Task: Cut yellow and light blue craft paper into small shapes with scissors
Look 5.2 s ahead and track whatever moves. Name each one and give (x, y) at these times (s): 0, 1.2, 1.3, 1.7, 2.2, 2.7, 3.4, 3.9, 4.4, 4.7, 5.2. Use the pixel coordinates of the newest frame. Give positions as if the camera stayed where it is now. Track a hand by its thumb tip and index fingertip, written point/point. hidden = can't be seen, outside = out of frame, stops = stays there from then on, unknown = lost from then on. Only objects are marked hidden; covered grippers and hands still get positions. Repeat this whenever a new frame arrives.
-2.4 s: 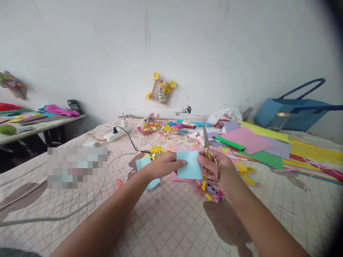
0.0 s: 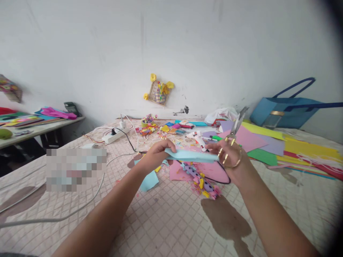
gold-handled scissors: (232, 137) (194, 159) (194, 159) (194, 159) (192, 160) (193, 159) (195, 158) stops
light blue paper strip: (192, 156) (188, 183) (188, 183) (187, 183) (186, 183) (187, 184) (184, 175) (180, 172) (175, 166) (175, 166) (174, 162)
left hand: (171, 155)/(174, 152) (179, 158)/(181, 156) (178, 156)/(181, 156) (178, 155)/(182, 156) (179, 155)/(183, 153) (185, 161)/(178, 166) (176, 153)/(171, 158) (173, 150)/(165, 154) (168, 147)/(162, 151) (168, 147)/(162, 151) (166, 143)/(160, 150)
right hand: (220, 140)/(220, 145) (180, 175)/(189, 168) (179, 174)/(189, 168) (179, 175)/(188, 168) (178, 177)/(188, 169) (179, 177)/(188, 169) (180, 170)/(189, 167) (180, 172)/(190, 166) (182, 168)/(190, 167) (182, 168)/(190, 167) (184, 166)/(191, 165)

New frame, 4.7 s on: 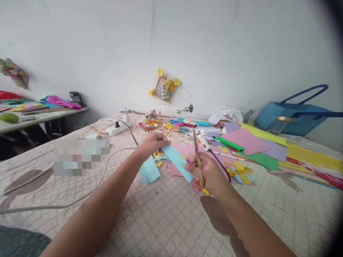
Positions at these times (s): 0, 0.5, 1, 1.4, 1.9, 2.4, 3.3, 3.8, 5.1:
light blue paper strip: (177, 162) (177, 159) (186, 181) (190, 188) (186, 176) (178, 165) (170, 153) (182, 180) (196, 121)
left hand: (172, 143)/(165, 146) (170, 139)/(164, 145) (184, 155)/(176, 160) (187, 160)/(180, 165) (180, 151)/(174, 156) (172, 142)/(166, 148) (163, 138)/(159, 141) (178, 143)/(176, 155) (179, 140)/(178, 144)
right hand: (185, 165)/(192, 164) (187, 163)/(193, 162) (188, 162)/(195, 162) (184, 164)/(192, 164) (184, 163)/(191, 164) (185, 165)/(192, 166) (186, 164)/(193, 166) (181, 170)/(189, 171) unknown

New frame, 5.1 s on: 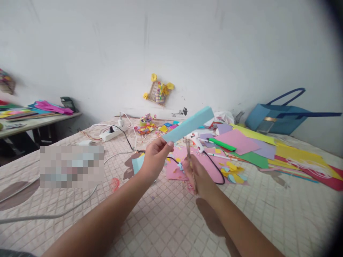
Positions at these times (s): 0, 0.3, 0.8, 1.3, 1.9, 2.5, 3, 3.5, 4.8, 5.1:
light blue paper strip: (189, 125) (198, 140) (201, 135) (193, 139) (195, 140) (198, 139) (195, 138) (196, 137) (188, 131) (185, 131)
left hand: (173, 144)/(172, 148) (181, 151)/(176, 149) (185, 154)/(176, 154) (181, 150)/(179, 156) (179, 151)/(178, 159) (180, 152)/(178, 160) (175, 147)/(174, 151) (177, 149)/(175, 154) (183, 156)/(181, 161) (182, 153)/(180, 160)

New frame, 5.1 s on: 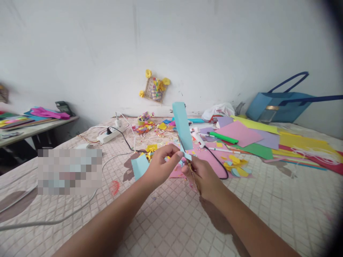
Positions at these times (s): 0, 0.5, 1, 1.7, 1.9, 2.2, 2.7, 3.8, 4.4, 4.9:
gold-handled scissors: (188, 161) (182, 168) (183, 169) (183, 166) (184, 164) (186, 161) (186, 162) (188, 161) stops
light blue paper strip: (183, 127) (166, 138) (167, 138) (168, 137) (168, 137) (168, 135) (169, 137) (170, 146) stops
left hand: (181, 151)/(179, 157) (160, 134)/(157, 138) (160, 135)/(158, 139) (161, 135)/(158, 139) (161, 135)/(160, 141) (164, 138)/(163, 141) (176, 147)/(173, 152) (180, 154)/(179, 158) (188, 158)/(184, 160) (175, 148)/(174, 154)
right hand: (179, 168)/(187, 172) (177, 174)/(188, 178) (176, 176)/(186, 178) (175, 172)/(187, 176) (175, 171)/(188, 175) (177, 169)/(190, 174) (177, 169)/(188, 174) (180, 167)/(190, 173) stops

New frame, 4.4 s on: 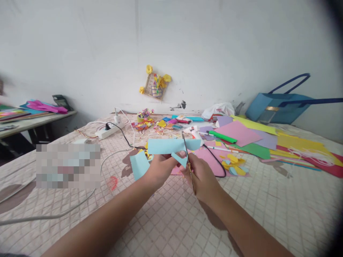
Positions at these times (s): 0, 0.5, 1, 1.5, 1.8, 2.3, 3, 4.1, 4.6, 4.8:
gold-handled scissors: (188, 157) (189, 158) (190, 157) (190, 154) (183, 159) (181, 160) (197, 151) (206, 143) (190, 152) (191, 151)
light blue paper strip: (170, 146) (171, 144) (172, 146) (175, 143) (169, 149) (166, 164) (159, 180) (167, 171) (172, 177) (176, 172)
small light blue paper cutout: hidden hidden hidden (193, 142) (182, 147) (180, 146) (183, 157) (271, 181) stops
left hand: (187, 156)/(183, 158) (175, 145)/(174, 151) (177, 145)/(174, 154) (163, 137)/(156, 119) (177, 150)/(180, 140) (176, 147)/(177, 147) (180, 155)/(178, 156) (168, 176)/(172, 171) (181, 179)/(175, 137) (183, 175)/(177, 135)
right hand: (177, 165)/(184, 169) (179, 164)/(184, 169) (178, 163)/(186, 170) (181, 157)/(191, 163) (173, 166)/(186, 164) (176, 165)/(186, 165) (186, 154)/(189, 156) (199, 147)/(207, 154) (179, 165)/(186, 162) (181, 165)/(187, 161)

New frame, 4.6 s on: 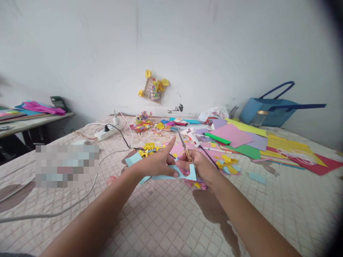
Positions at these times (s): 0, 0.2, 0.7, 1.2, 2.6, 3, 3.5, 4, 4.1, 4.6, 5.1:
gold-handled scissors: (186, 152) (187, 151) (204, 144) (195, 147) (185, 156) (182, 159) stops
light blue paper strip: (169, 174) (174, 169) (181, 151) (177, 156) (162, 128) (169, 130) (179, 139) (182, 140) (182, 140) (183, 139) (186, 137)
notched light blue paper scrap: hidden hidden hidden hidden hidden hidden hidden hidden hidden (163, 145) (158, 151)
left hand: (178, 177)/(173, 138) (179, 173)/(174, 137) (180, 149)/(178, 154) (181, 156)/(181, 159) (162, 136)/(158, 143) (166, 139)/(167, 143) (175, 147)/(173, 155) (177, 148)/(174, 157) (177, 148)/(174, 157) (177, 148)/(174, 158) (160, 136)/(164, 138)
right hand: (176, 164)/(183, 161) (178, 164)/(183, 160) (188, 149)/(194, 150) (184, 152)/(190, 156) (179, 158)/(183, 168) (175, 163)/(180, 169) (172, 164)/(178, 168) (172, 164)/(178, 168) (171, 166)/(180, 169) (170, 166)/(179, 169) (173, 165)/(184, 170)

